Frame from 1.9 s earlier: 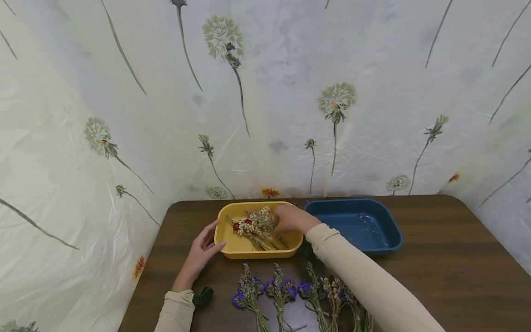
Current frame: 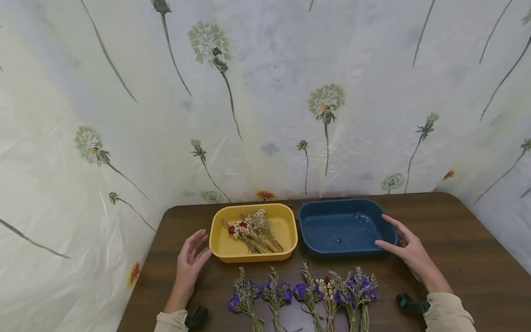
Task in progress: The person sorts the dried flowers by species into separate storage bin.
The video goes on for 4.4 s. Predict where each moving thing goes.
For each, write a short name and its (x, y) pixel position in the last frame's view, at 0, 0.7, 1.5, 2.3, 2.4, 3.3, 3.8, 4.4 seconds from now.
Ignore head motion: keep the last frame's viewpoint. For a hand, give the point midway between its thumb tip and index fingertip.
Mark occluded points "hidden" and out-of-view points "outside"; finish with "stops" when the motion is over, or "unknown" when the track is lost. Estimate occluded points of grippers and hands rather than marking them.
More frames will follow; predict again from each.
left hand: (219, 237) (236, 274) (253, 301) (254, 306) (253, 306) (250, 295) (247, 291) (250, 296)

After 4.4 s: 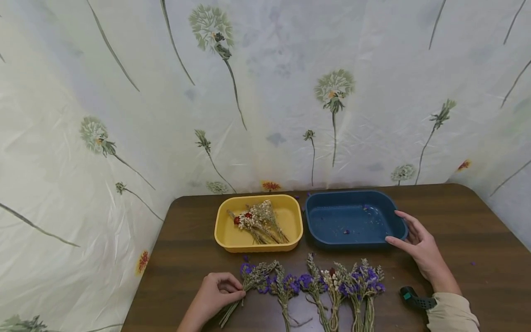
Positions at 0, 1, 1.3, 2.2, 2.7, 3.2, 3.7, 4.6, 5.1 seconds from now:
purple dried flower bunch: (249, 284) (249, 287) (250, 288) (252, 287) (249, 284) (252, 282) (256, 269) (286, 246) (304, 228)
left hand: (255, 286) (255, 289) (256, 296) (260, 295) (256, 292) (258, 289) (265, 274) (293, 252) (311, 236)

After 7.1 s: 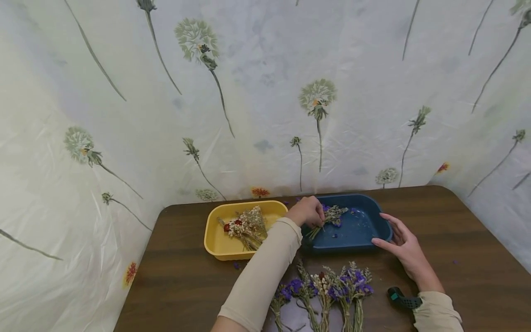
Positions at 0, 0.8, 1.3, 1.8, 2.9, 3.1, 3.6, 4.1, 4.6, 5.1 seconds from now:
left hand: (331, 222) (331, 214) (321, 211) (302, 225) (284, 298) (284, 300) (283, 301) (277, 307) stops

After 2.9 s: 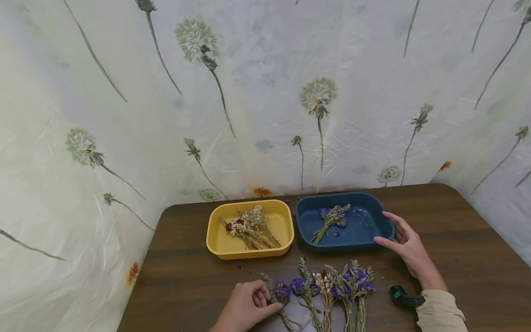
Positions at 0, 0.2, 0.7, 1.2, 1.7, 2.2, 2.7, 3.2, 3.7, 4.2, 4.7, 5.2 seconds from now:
purple dried flower bunch: (279, 298) (277, 298) (274, 301) (275, 301) (275, 306) (274, 303) (272, 299) (274, 290) (280, 273) (290, 259) (303, 245) (319, 228)
left hand: (286, 298) (286, 299) (285, 300) (280, 307) (279, 309) (278, 307) (276, 303) (279, 293) (286, 278) (295, 263) (307, 248) (319, 232)

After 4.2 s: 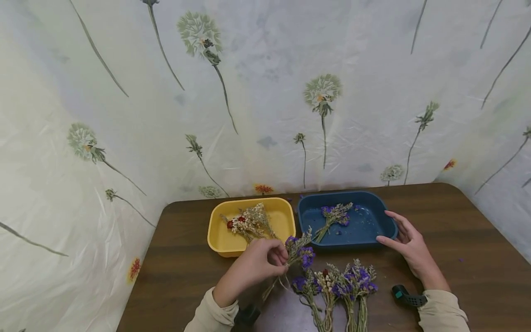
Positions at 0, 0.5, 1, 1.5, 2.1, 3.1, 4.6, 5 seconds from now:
purple dried flower bunch: (291, 257) (305, 243) (321, 226) (330, 219) (344, 220) (350, 222) stops
left hand: (297, 261) (309, 247) (321, 230) (331, 219) (347, 219) (352, 223) (332, 227) (322, 244)

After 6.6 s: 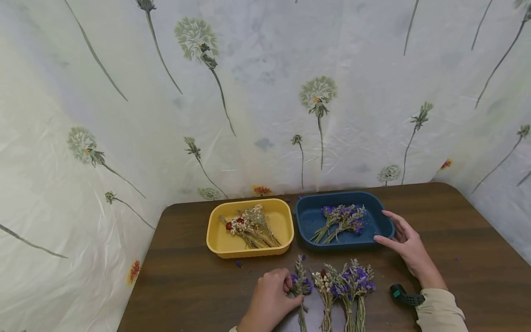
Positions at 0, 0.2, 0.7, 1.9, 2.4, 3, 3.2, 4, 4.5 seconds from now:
purple dried flower bunch: (300, 290) (294, 289) (292, 285) (291, 284) (293, 283) (293, 273) (295, 265) (311, 235) (317, 225)
left hand: (305, 289) (300, 285) (296, 286) (295, 284) (297, 283) (298, 273) (299, 266) (316, 234) (320, 222)

